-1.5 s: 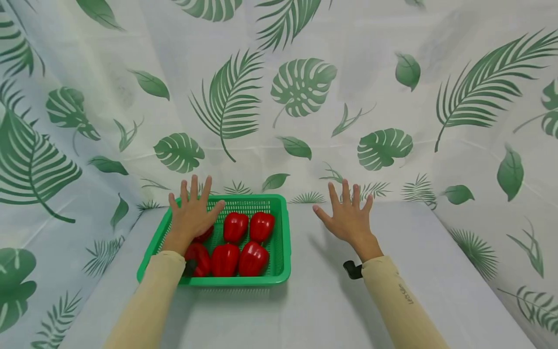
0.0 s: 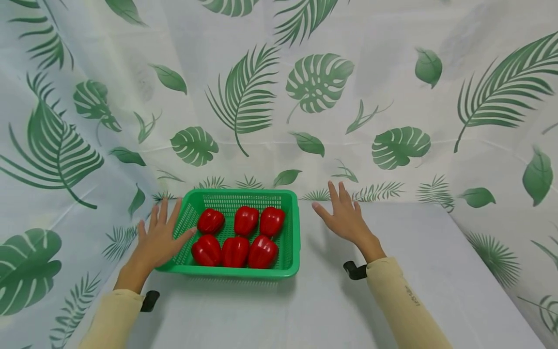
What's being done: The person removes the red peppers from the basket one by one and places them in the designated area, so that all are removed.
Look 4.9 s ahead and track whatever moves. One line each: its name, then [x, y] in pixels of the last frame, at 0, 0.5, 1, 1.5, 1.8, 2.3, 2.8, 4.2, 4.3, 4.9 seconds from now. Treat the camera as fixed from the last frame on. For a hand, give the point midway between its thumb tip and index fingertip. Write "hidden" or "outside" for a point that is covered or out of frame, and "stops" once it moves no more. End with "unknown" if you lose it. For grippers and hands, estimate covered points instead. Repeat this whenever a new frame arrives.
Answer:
red bell pepper: [272, 221] [272, 221] [272, 221] [272, 221] [272, 221] [268, 223] [263, 221] [269, 206] [272, 204] [301, 197]
right hand: [331, 193] [318, 185] [291, 181] [275, 191] [272, 196] [273, 208] [269, 213] [279, 197] [282, 195] [312, 189]

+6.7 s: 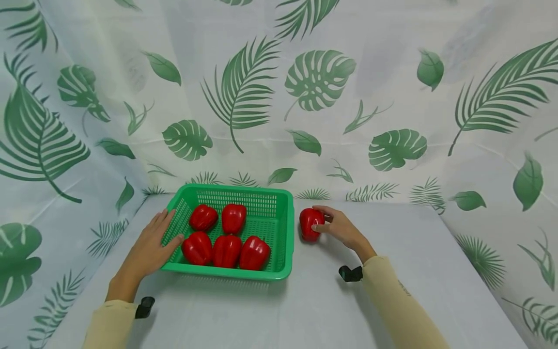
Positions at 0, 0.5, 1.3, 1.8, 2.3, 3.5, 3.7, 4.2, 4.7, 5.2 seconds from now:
right hand: [321, 217] [322, 217] [334, 195] [327, 190] [310, 191] [262, 218] [259, 220] [257, 236] [257, 248] [257, 245]

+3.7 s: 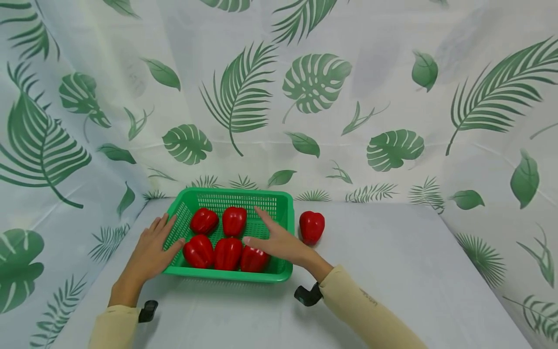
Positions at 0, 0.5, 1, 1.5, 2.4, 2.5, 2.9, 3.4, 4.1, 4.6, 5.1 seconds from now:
red bell pepper: [255, 257] [255, 257] [254, 256] [253, 255] [257, 244] [259, 242] [273, 233] [296, 227] [318, 245] [316, 265] [317, 270]
right hand: [259, 222] [257, 238] [257, 250] [257, 247] [263, 231] [265, 228] [280, 217] [303, 211] [322, 229] [318, 249] [318, 253]

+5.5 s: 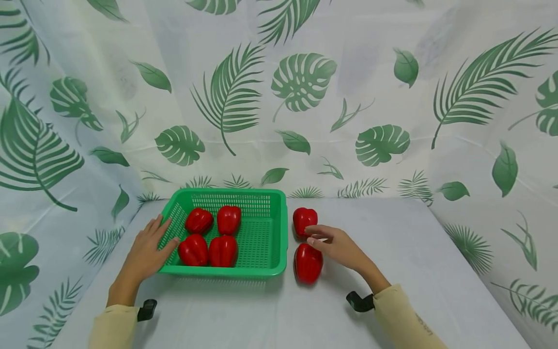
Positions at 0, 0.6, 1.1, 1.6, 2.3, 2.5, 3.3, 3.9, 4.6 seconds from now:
right hand: [317, 236] [314, 205] [295, 195] unknown

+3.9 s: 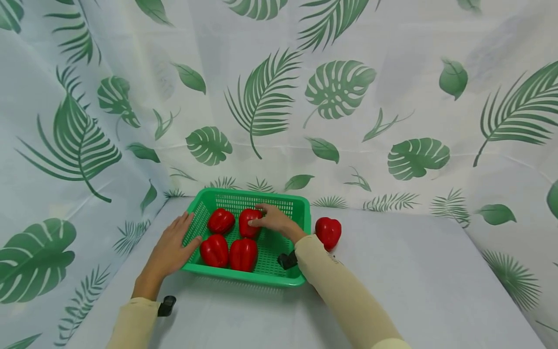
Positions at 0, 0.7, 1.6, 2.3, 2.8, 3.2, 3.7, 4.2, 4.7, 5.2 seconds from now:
red bell pepper: [249, 223] [250, 223] [250, 215] [268, 206] [287, 205] [302, 207] [323, 212] [346, 215] [362, 225] [360, 237]
right hand: [262, 213] [262, 219] [263, 210] [280, 198] [300, 195] [313, 198] [336, 204] [359, 208] [375, 217] [373, 230]

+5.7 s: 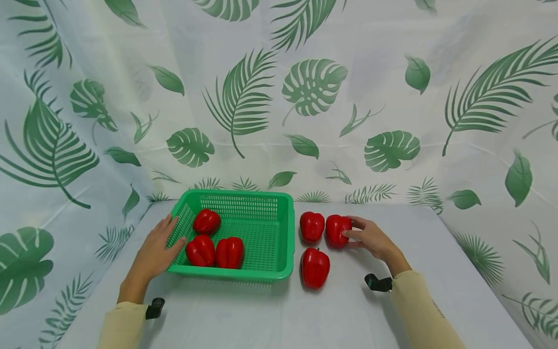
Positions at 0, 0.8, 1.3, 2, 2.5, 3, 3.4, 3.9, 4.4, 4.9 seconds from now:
right hand: [352, 224] [358, 203] [347, 191] [310, 189] [288, 187] [262, 188] [246, 194] [239, 213] [233, 229] [234, 242]

